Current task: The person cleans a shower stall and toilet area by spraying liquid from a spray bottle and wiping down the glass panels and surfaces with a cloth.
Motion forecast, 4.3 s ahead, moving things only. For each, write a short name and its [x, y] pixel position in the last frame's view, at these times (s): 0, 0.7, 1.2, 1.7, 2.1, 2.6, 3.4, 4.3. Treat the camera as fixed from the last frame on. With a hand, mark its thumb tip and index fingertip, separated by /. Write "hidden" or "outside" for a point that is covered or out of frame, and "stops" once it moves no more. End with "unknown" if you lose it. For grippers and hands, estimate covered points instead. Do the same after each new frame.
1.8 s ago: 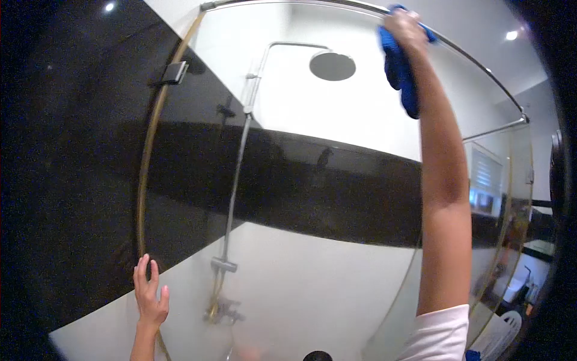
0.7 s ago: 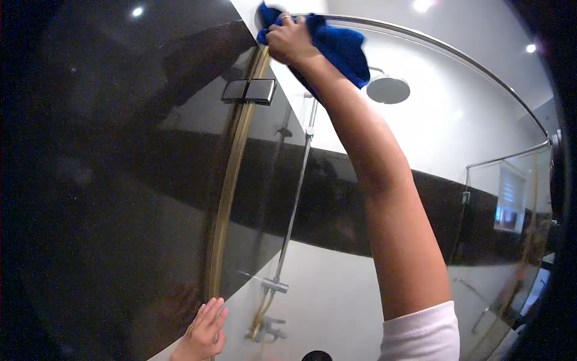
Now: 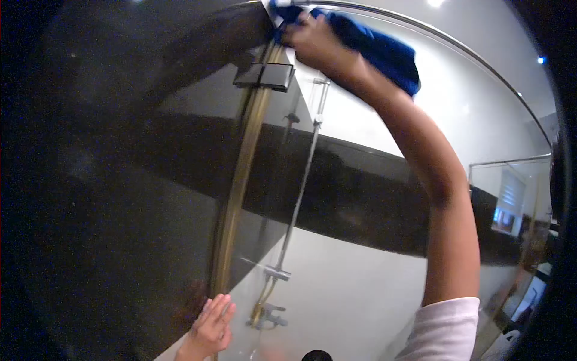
blue microfiber cloth: [365, 47] [396, 73] [521, 191] [401, 75] [416, 96] [360, 166] [428, 156] [515, 139]
left hand: [225, 328]/[232, 308] [227, 328]/[235, 306] [228, 327]/[236, 304] [225, 329]/[234, 305] [223, 329]/[229, 303] [222, 330]/[219, 299] [239, 318]/[227, 294] [255, 307]/[240, 286]
right hand: [301, 50]/[292, 44] [343, 45]/[338, 39] [527, 160]/[532, 157] [324, 56]/[317, 50] [385, 44]/[383, 39] [302, 174]/[301, 167] [394, 132]/[391, 127] [491, 93]/[491, 90]

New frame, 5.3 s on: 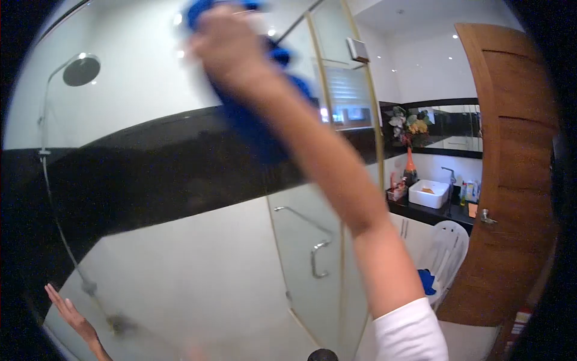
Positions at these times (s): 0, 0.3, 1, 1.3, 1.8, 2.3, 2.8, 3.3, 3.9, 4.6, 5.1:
blue microfiber cloth: [248, 104] [295, 82] [323, 141] [373, 136] [263, 172] [326, 192] [311, 256] [203, 282] [323, 269] [127, 347] [266, 321]
left hand: [65, 299]/[48, 283] [63, 295]/[47, 284] [67, 294]/[51, 282] [67, 294]/[50, 283] [69, 297]/[52, 281] [68, 291]/[52, 278] [63, 323]/[49, 308] [54, 311]/[45, 299] unknown
right hand: [200, 42]/[212, 36] [265, 11]/[269, 7] [310, 93]/[309, 85] [369, 83]/[370, 75] [271, 182]/[275, 179] [319, 190]/[328, 190] [317, 236]/[325, 219] [199, 278]/[209, 276] [328, 243]/[342, 223] [118, 341]/[110, 337] [234, 295]/[246, 278]

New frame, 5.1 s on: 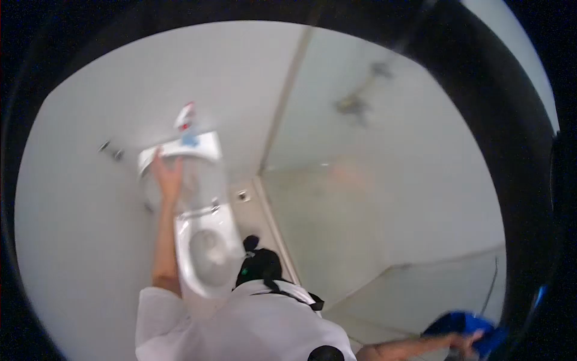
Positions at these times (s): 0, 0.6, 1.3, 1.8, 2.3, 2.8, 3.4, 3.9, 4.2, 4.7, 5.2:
blue microfiber cloth: [462, 329] [357, 73] [521, 196] [348, 86] [319, 269] [314, 319] [458, 298] [313, 113] [341, 16] [300, 139] [412, 26]
spray bottle with blue liquid: [188, 126] [191, 130] [251, 104] [286, 114] [300, 134] [313, 213] [265, 166] [188, 131] stops
left hand: [179, 160]/[158, 149] [191, 129]/[186, 126] [245, 92]/[247, 84] [281, 96]/[300, 89] [305, 127]/[314, 119] [318, 214]/[326, 207] [263, 158]/[271, 141] [191, 120]/[187, 111] [190, 121]/[184, 118] [190, 121]/[183, 113] [191, 105]/[174, 93]
right hand: [488, 303]/[497, 312] [334, 49]/[336, 48] [533, 180]/[547, 193] [321, 74]/[322, 67] [313, 268]/[315, 263] [319, 319]/[324, 316] [465, 302]/[473, 303] [301, 98]/[303, 97] [334, 5]/outside [288, 130]/[287, 119] outside

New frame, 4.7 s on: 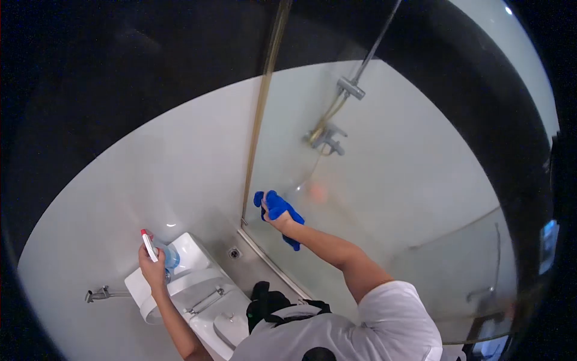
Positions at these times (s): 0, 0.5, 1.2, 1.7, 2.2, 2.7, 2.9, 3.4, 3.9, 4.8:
blue microfiber cloth: [282, 212] [441, 94] [486, 260] [509, 216] [530, 279] hidden [540, 147] [310, 107] hidden [527, 291]
left hand: [160, 251]/[147, 243] [158, 257]/[130, 251] [344, 233]/[342, 206] [432, 193]/[440, 157] [435, 197]/[432, 158] [423, 185]/[423, 147] [421, 187]/[415, 143] [294, 181]/[267, 148] [280, 175]/[256, 142] [458, 262]/[472, 237]
right hand: [265, 206]/[260, 194] [487, 49]/[490, 28] [481, 267]/[489, 261] [504, 212]/[522, 218] unknown

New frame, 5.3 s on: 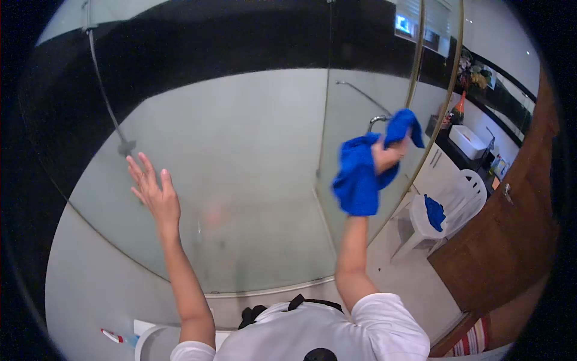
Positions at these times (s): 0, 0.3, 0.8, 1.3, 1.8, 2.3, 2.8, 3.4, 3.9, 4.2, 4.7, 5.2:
blue microfiber cloth: [368, 164] [224, 156] [399, 186] [444, 87] [379, 222] [346, 204] [337, 202] [344, 201] [332, 215] [311, 236] [148, 248] [296, 226]
white toilet lid: [160, 344] [160, 344] [160, 344] [160, 344] [160, 344] [160, 344] [175, 348] [242, 355] [212, 355] [212, 355] hidden hidden
left hand: [163, 171]/[143, 151] [164, 169]/[144, 152] [166, 170]/[143, 155] [167, 169]/[143, 154] [169, 169]/[145, 155] [162, 216]/[141, 194] [157, 341]/[145, 335] [286, 344]/[272, 339] [233, 337]/[232, 339] [178, 273]/[181, 273] [165, 285]/[163, 279] [160, 250]/[135, 241]
right hand: [383, 132]/[399, 124] [207, 150]/[201, 141] [415, 158]/[427, 149] [445, 27]/[454, 23] [397, 202]/[400, 204] [338, 178]/[355, 168] [331, 184]/[334, 174] [333, 181]/[348, 170] [319, 189]/[336, 181] [306, 215]/[323, 214] [134, 248]/[123, 241] [301, 202]/[317, 195]

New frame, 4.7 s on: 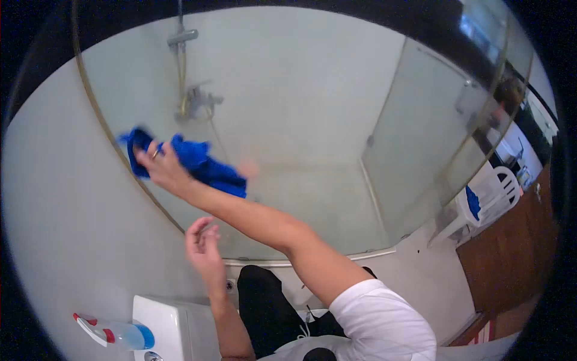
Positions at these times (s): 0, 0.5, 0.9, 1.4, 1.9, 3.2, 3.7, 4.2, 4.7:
blue microfiber cloth: [188, 161] [437, 137] [207, 60] [468, 69] [482, 57] [509, 122] [485, 39] [89, 51] hidden
left hand: [214, 230]/[213, 218] [217, 162]/[173, 138] [221, 160]/[174, 138] [226, 167]/[176, 145] [227, 167]/[175, 146] [202, 169]/[169, 151] [223, 168]/[177, 150] [224, 170]/[174, 151] [224, 176]/[176, 154]
right hand: [159, 160]/[144, 141] [458, 102]/[463, 103] [151, 65]/[154, 41] [471, 56]/[479, 46] outside [511, 107]/[515, 108] [471, 2]/[471, 4] [84, 38]/[90, 29] unknown

